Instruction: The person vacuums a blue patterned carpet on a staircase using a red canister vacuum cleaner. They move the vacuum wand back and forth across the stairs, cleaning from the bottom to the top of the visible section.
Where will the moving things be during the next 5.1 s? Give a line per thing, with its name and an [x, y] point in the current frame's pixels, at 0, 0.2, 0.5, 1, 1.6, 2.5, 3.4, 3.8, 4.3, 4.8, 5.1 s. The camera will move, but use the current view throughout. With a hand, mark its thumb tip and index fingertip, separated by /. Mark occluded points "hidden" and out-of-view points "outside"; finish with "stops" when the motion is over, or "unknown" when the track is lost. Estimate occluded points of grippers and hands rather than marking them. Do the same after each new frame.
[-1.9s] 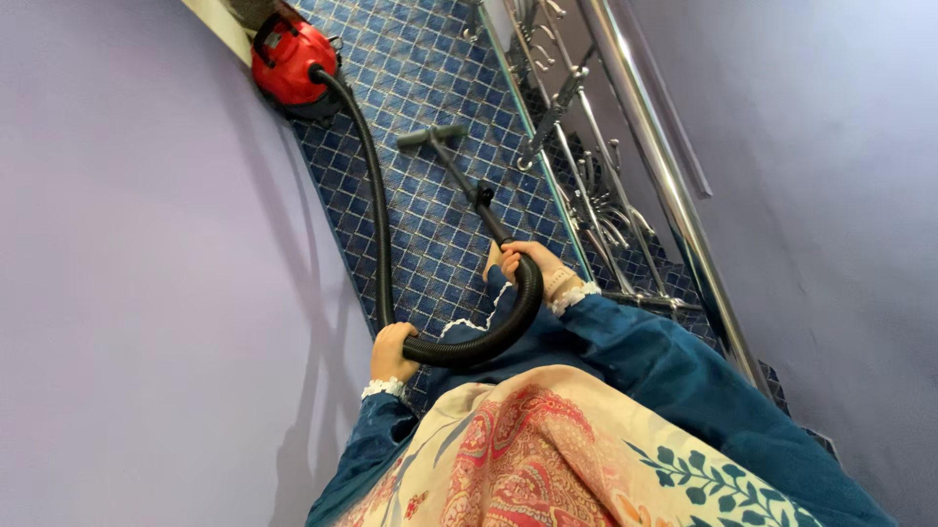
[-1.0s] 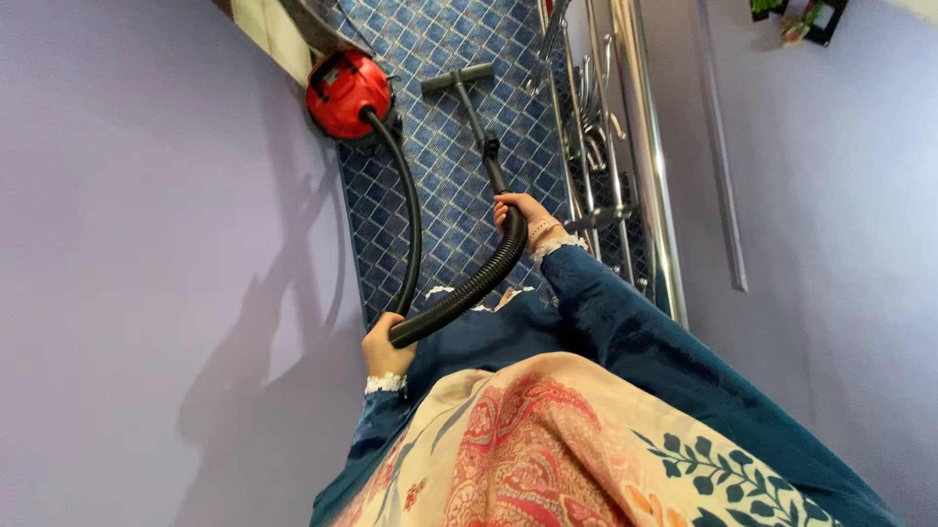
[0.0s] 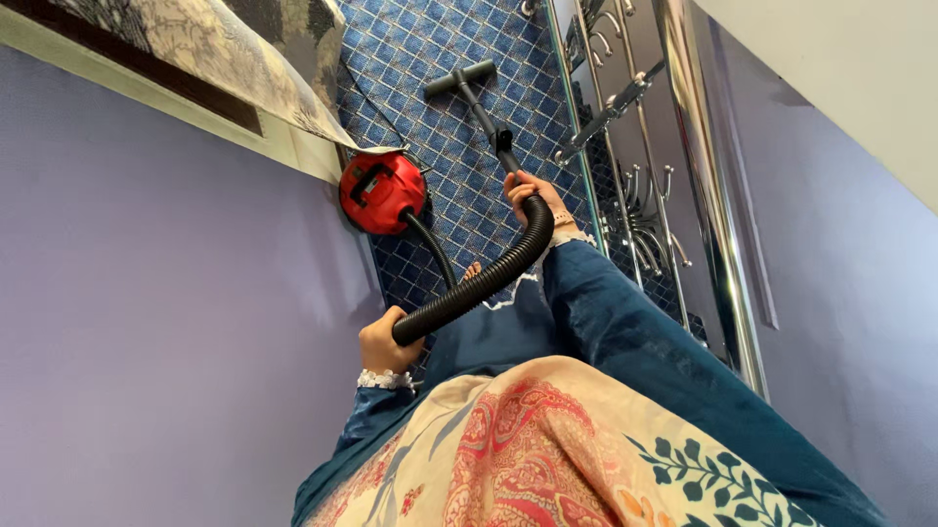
black vacuum wand with hose: [506, 155] [494, 157] [504, 174] [523, 222] [528, 254] [492, 239] [518, 230] [507, 205] [498, 209] [514, 258] [522, 290]
left hand: [420, 326]/[407, 321] [393, 317]/[381, 308] [388, 311]/[379, 308] [406, 337]/[397, 334] [417, 364]/[407, 363] [374, 368]/[365, 363] [419, 378]/[408, 374] [410, 379]/[402, 374] [413, 384]/[404, 379] [431, 416]/[422, 417] [447, 436]/[430, 432]
right hand: [522, 171]/[512, 178] [512, 175]/[510, 188] [520, 194]/[518, 207] [544, 241]/[537, 251] [556, 274]/[553, 289] [517, 263]/[517, 277] [535, 246]/[534, 257] [518, 225]/[518, 233] [509, 230]/[514, 235] [535, 274]/[540, 283] [550, 305]/[556, 316]

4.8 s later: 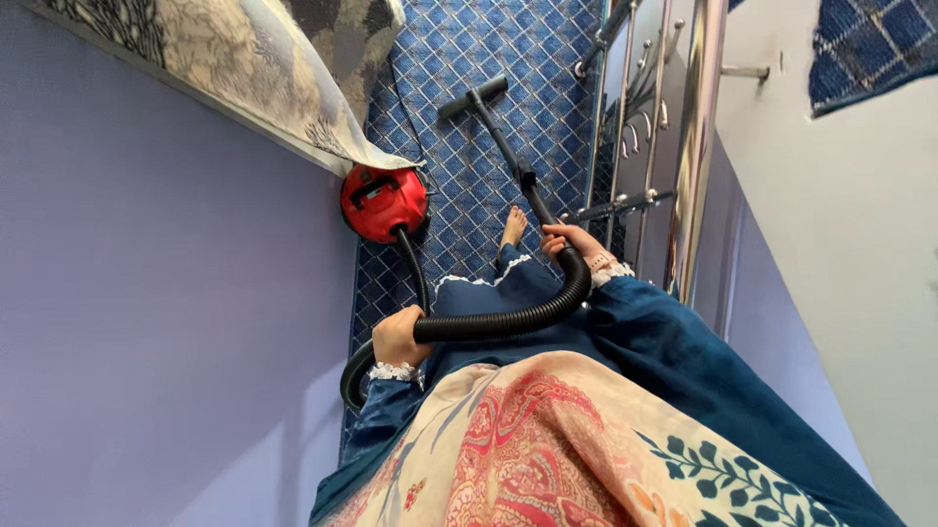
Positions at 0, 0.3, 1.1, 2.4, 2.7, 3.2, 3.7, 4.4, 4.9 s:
black vacuum wand with hose: [532, 193] [536, 222] [502, 170] [493, 179] [522, 219] [521, 210] [528, 155] [536, 134] [559, 217]
left hand: [431, 324]/[423, 322] [444, 346]/[428, 338] [406, 313]/[395, 310] [380, 296]/[371, 291] [410, 317]/[404, 307] [410, 306]/[405, 295] [407, 287]/[399, 281] [418, 260]/[407, 254] [445, 279]/[437, 268]
right hand: [548, 224]/[551, 233] [558, 252]/[563, 263] [518, 205]/[521, 213] [511, 208]/[508, 216] [548, 251]/[550, 263] [545, 242]/[548, 254] [535, 191]/[536, 200] [534, 166]/[535, 170] [579, 252]/[582, 264]

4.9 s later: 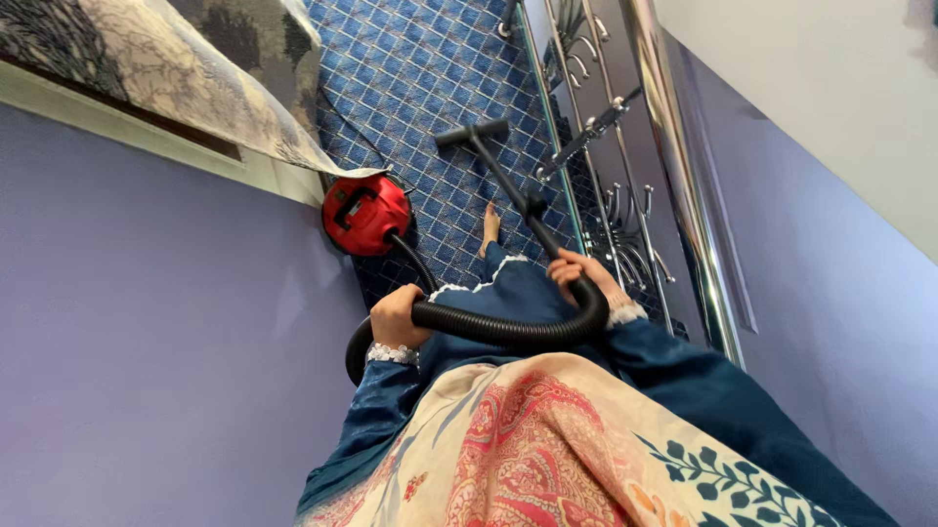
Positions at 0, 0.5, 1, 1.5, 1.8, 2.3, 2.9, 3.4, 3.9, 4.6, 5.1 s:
black vacuum wand with hose: [535, 221] [566, 269] [554, 203] [530, 130] [539, 171] [577, 266] [572, 169] [569, 172] [586, 247] [551, 183] [483, 111]
left hand: [431, 307]/[421, 298] [477, 341]/[462, 332] [464, 305]/[457, 295] [441, 282]/[430, 275] [443, 290]/[433, 285] [476, 335]/[464, 331] [458, 298]/[447, 291] [455, 289]/[444, 284] [478, 322]/[469, 312] [474, 322]/[464, 317] [459, 308]/[449, 310]
right hand: [562, 249]/[568, 261] [604, 306]/[607, 316] [579, 237]/[583, 245] [537, 159]/[534, 162] [554, 202]/[557, 213] [603, 298]/[605, 309] [573, 203]/[577, 210] [572, 204]/[577, 213] [603, 282]/[609, 292] [564, 218]/[559, 207] [496, 157]/[496, 133]

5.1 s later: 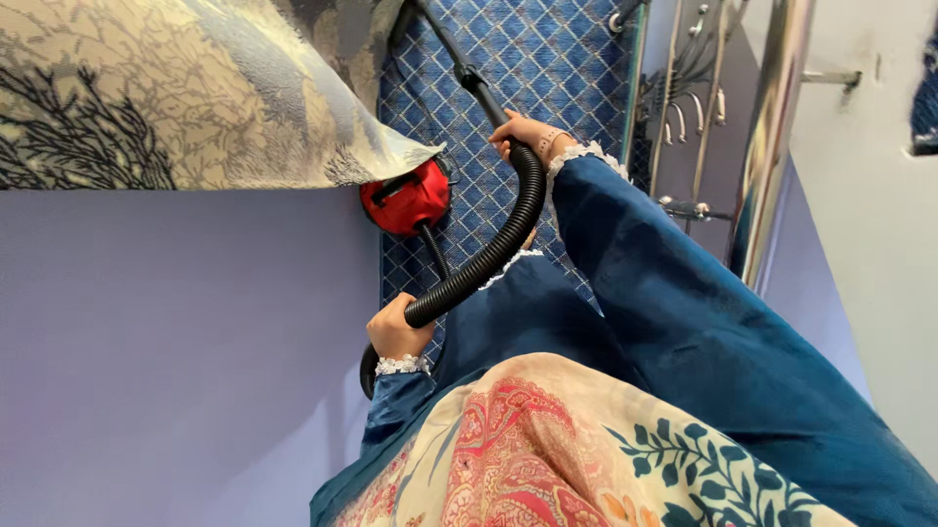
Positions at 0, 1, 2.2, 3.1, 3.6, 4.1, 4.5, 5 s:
red vacuum canister: [406, 195] [406, 195] [406, 195] [409, 211] [378, 249] stops
black vacuum wand with hose: [481, 91] [540, 233] [533, 161] [527, 175] [522, 184] [517, 152] [529, 204] [544, 234]
beige tree-patterned curtain: [198, 100] [198, 100] [198, 100] [143, 267] [154, 282] [127, 320] stops
left hand: [429, 307]/[417, 308] [448, 342]/[432, 332] [412, 316]/[398, 313] [417, 312]/[403, 303] [357, 307]/[274, 254] [360, 297]/[344, 271] [369, 297]/[357, 293] [390, 315]/[378, 309]
right hand: [494, 141]/[500, 112] [571, 262]/[574, 271] [559, 185]/[560, 196] [554, 204]/[556, 215] [536, 222]/[533, 223] [547, 181]/[550, 192] [561, 235]/[567, 247] [579, 269]/[585, 282]

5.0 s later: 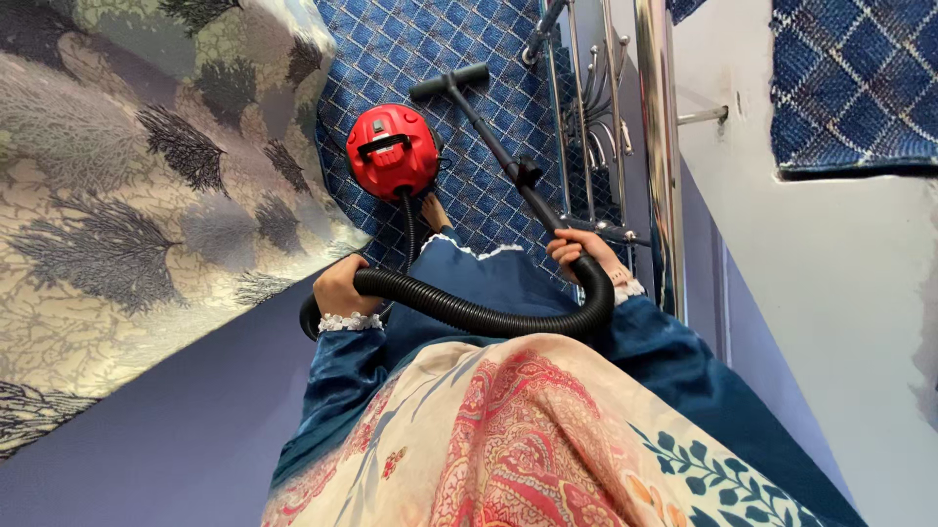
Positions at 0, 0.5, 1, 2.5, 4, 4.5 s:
black vacuum wand with hose: [528, 190] [500, 127] [482, 188] [529, 163] [477, 98] [520, 156]
left hand: [380, 274]/[367, 268] [350, 263]/[341, 262] [328, 279]/[318, 274] [405, 258]/[394, 254] [332, 255]/[320, 251] [363, 256]/[354, 249]
right hand: [559, 228]/[565, 240] [521, 155]/[526, 164] [506, 225]/[513, 234] [558, 194]/[564, 203] [489, 129]/[488, 137] [534, 190]/[538, 200]

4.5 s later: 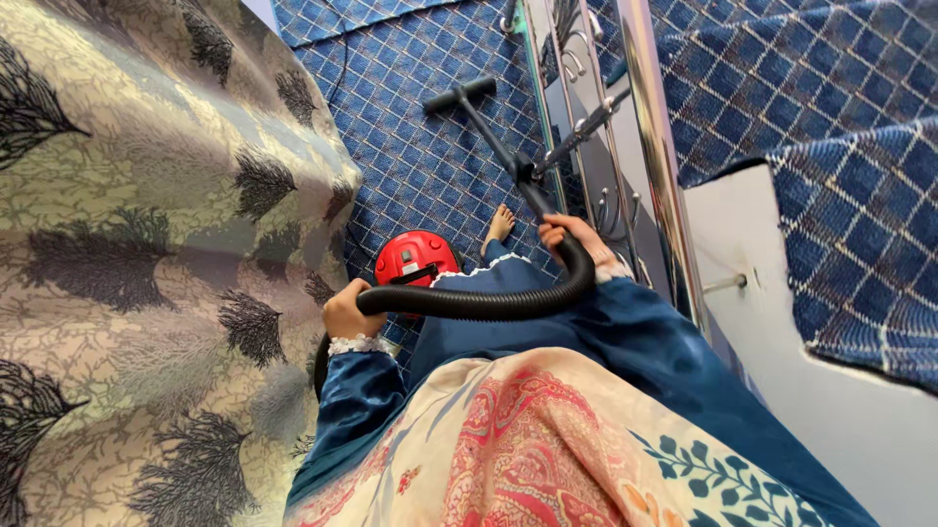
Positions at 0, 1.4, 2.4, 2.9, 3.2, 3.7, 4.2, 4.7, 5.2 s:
black vacuum wand with hose: [528, 187] [490, 121] [519, 228] [533, 153] [538, 190] [551, 265] [576, 187] [573, 101] [563, 127]
left hand: [381, 298]/[372, 293] [334, 288]/[323, 282] [369, 289]/[354, 278] [363, 270]/[350, 264] [365, 277]/[350, 270] [413, 304]/[401, 296] [429, 284]/[417, 276] [434, 269]/[424, 269] [415, 304]/[408, 302]
right hand: [545, 217]/[550, 227] [496, 155]/[499, 164] [540, 264]/[544, 277] [537, 194]/[546, 203] [545, 230]/[553, 239] [575, 308]/[583, 320] [588, 226]/[595, 234] [582, 136]/[586, 145] [584, 152]/[594, 165]

